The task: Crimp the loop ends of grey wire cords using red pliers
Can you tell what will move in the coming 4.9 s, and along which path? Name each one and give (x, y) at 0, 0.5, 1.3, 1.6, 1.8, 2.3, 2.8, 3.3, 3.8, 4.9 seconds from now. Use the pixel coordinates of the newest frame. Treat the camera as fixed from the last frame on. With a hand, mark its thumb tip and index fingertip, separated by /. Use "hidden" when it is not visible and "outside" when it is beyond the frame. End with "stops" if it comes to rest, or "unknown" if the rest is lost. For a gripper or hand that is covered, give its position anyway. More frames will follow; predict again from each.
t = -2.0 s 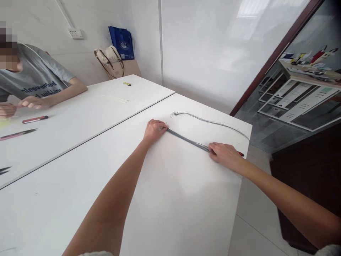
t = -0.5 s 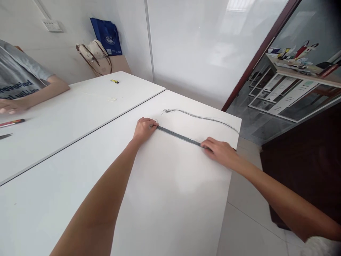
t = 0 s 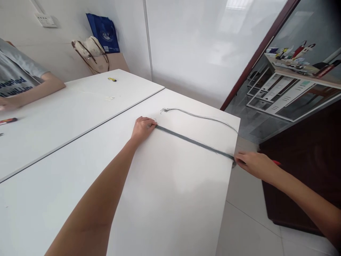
red and black pliers: (275, 163) (224, 148) (175, 128) (165, 127) (166, 126) (167, 129) (166, 128) (164, 125) (167, 113) (161, 83)
thick bundle of grey wire cords: (193, 142) (186, 139) (184, 140) (180, 138) (182, 139) (182, 140) (182, 141) (183, 141) (182, 141) (191, 144)
left hand: (154, 124)/(157, 126) (153, 126)/(157, 126) (152, 125)/(153, 126) (149, 126)/(150, 121) (141, 123)/(147, 120) (163, 142)/(162, 132) (164, 139)/(160, 129) (164, 139)/(159, 129) (162, 138)/(157, 130) (149, 69)/(149, 79)
right hand: (238, 159)/(240, 164) (196, 145)/(195, 141) (162, 121)/(164, 123) (156, 122)/(157, 123) (156, 120)/(158, 122) (154, 122)/(157, 122) (155, 120)/(156, 120) (152, 117)/(154, 116) (148, 122)/(150, 119) (132, 58)/(133, 58)

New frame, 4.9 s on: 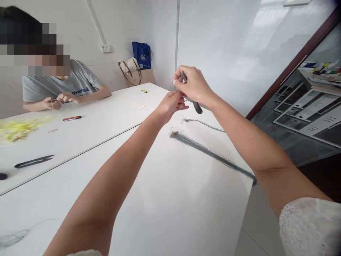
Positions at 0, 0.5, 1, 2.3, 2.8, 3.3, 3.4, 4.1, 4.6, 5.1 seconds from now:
red and black pliers: (193, 100) (218, 147) (249, 160) hidden (256, 167) (238, 164) (237, 163) (244, 161) (261, 160) (213, 143)
thick bundle of grey wire cords: (210, 154) (210, 154) (210, 154) (215, 154) (210, 152) (210, 152) (210, 152) (210, 152) (212, 153) (185, 139)
single grey wire cord: (180, 96) (183, 115) (175, 103) hidden hidden hidden hidden hidden hidden hidden
left hand: (186, 90)/(185, 97) (160, 68)/(162, 67) (114, 40)/(118, 33) (180, 132)/(179, 131) (168, 125)/(171, 127) (167, 128)/(166, 127) (168, 129)/(166, 127) (173, 126)/(173, 128) (175, 131)/(177, 134) (173, 132)/(174, 133)
right hand: (175, 82)/(176, 82) (200, 142)/(203, 144) (224, 149)/(224, 153) unknown

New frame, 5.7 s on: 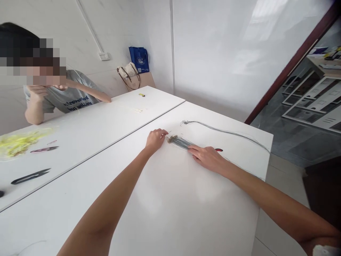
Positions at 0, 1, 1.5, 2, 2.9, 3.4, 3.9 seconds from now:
red and black pliers: (218, 150) (221, 153) (221, 154) (202, 153) (220, 151) (225, 151) (207, 142)
thick bundle of grey wire cords: (184, 144) (185, 144) (185, 144) (224, 169) (217, 160) (213, 158) (187, 145)
single grey wire cord: hidden (164, 129) (162, 116) (154, 60) hidden hidden hidden
left hand: (162, 135)/(168, 135) (155, 123)/(157, 122) unknown
right hand: (195, 154)/(192, 155) (196, 155)/(192, 151) (197, 157)/(193, 154) (174, 102)/(159, 83) unknown

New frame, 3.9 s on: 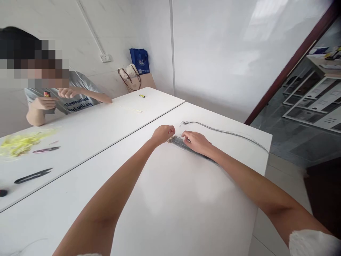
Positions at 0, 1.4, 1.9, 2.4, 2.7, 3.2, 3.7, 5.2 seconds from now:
red and black pliers: (205, 143) (200, 136) (200, 136) (202, 137) (205, 140) (200, 141) (214, 148) (196, 150)
thick bundle of grey wire cords: (185, 146) (200, 154) (200, 154) (200, 155) (182, 146) (180, 141) (182, 143) (205, 157)
left hand: (172, 133)/(174, 135) (178, 153)/(177, 143) (176, 151)/(176, 142) (174, 151)/(174, 144) (174, 151)/(175, 145) (172, 152)/(174, 145) (173, 152)/(174, 144) (170, 152)/(174, 149)
right hand: (186, 139)/(183, 138) (183, 138)/(175, 139) (183, 138)/(175, 137) (185, 138)/(177, 138) (188, 143)/(180, 143) (183, 144)/(173, 143) (194, 149)/(185, 148) (175, 140)/(176, 142)

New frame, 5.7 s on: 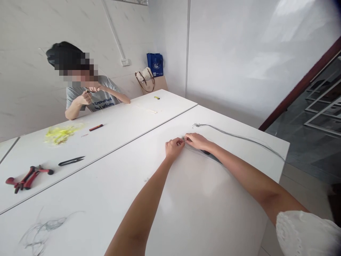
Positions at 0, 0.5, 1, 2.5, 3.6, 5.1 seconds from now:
red and black pliers: (205, 151) (198, 148) (206, 148) (216, 151) hidden (171, 188)
thick bundle of grey wire cords: (214, 158) (207, 154) (208, 156) (215, 156) (210, 152) (208, 177)
left hand: (183, 143)/(183, 144) (178, 140)/(181, 142) (180, 142)/(182, 144) (181, 144)/(185, 142) (180, 168)/(185, 163) (27, 220)/(34, 214)
right hand: (187, 141)/(186, 142) (186, 135)/(185, 136) (187, 142)/(185, 141) (196, 137)/(196, 136) (200, 138)/(195, 137) (163, 191)/(165, 181)

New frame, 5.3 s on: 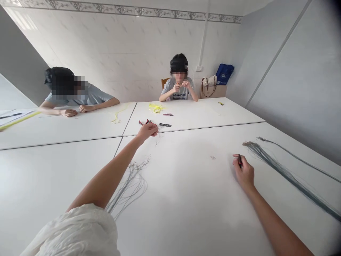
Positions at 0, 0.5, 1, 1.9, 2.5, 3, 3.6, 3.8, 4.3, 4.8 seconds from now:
red and black pliers: (240, 161) (236, 166) (185, 156) (200, 162) (219, 172) (219, 169) (196, 152) (191, 147) (187, 140) (191, 139)
thin grey wire cord: (157, 142) (168, 139) (166, 143) (153, 147) (167, 154) (171, 153) (172, 141) (173, 139) (176, 138) (178, 136)
left hand: (161, 128)/(158, 130) (175, 113)/(170, 118) (179, 108)/(177, 112) (149, 113)/(149, 115) (153, 132)/(152, 130) (170, 148)/(170, 148) (175, 128)/(172, 127) (177, 123)/(175, 123) (183, 116)/(180, 116) (178, 115)/(177, 115)
right hand: (235, 160)/(233, 157) (231, 164)/(228, 164) (178, 143)/(173, 144) (193, 151)/(192, 155) (208, 162)/(209, 168) (207, 162)/(208, 167) (186, 146)/(185, 146) (183, 138)/(182, 140) (178, 130)/(176, 133) (183, 129)/(183, 131)

